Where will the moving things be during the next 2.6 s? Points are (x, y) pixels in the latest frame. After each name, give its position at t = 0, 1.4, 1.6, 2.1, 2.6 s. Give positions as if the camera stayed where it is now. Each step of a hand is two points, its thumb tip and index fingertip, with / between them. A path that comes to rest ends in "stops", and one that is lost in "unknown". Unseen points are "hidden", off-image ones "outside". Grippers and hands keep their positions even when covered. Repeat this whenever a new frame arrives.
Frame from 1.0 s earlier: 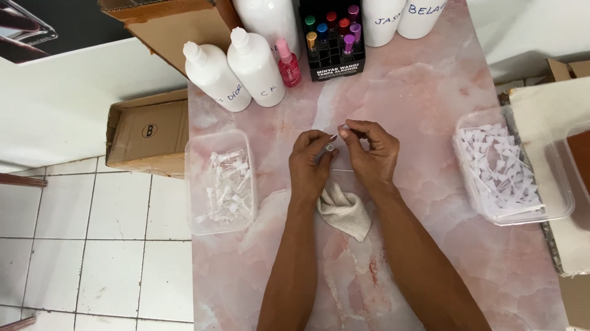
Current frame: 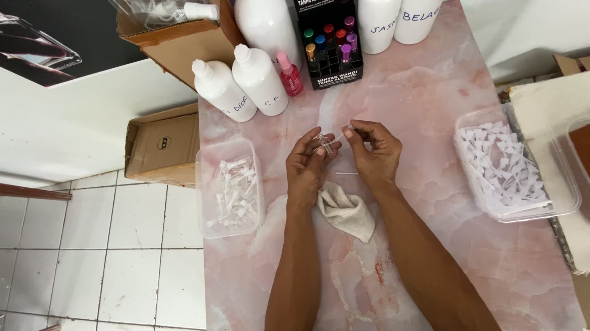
left hand: (323, 148)/(319, 128) (329, 147)/(332, 132) (330, 148)/(334, 132) (334, 149)/(335, 133) (326, 144)/(330, 136)
right hand: (347, 129)/(351, 123) (346, 128)/(348, 122) (348, 126)/(350, 121) (345, 128)/(347, 123) (342, 130)/(338, 126)

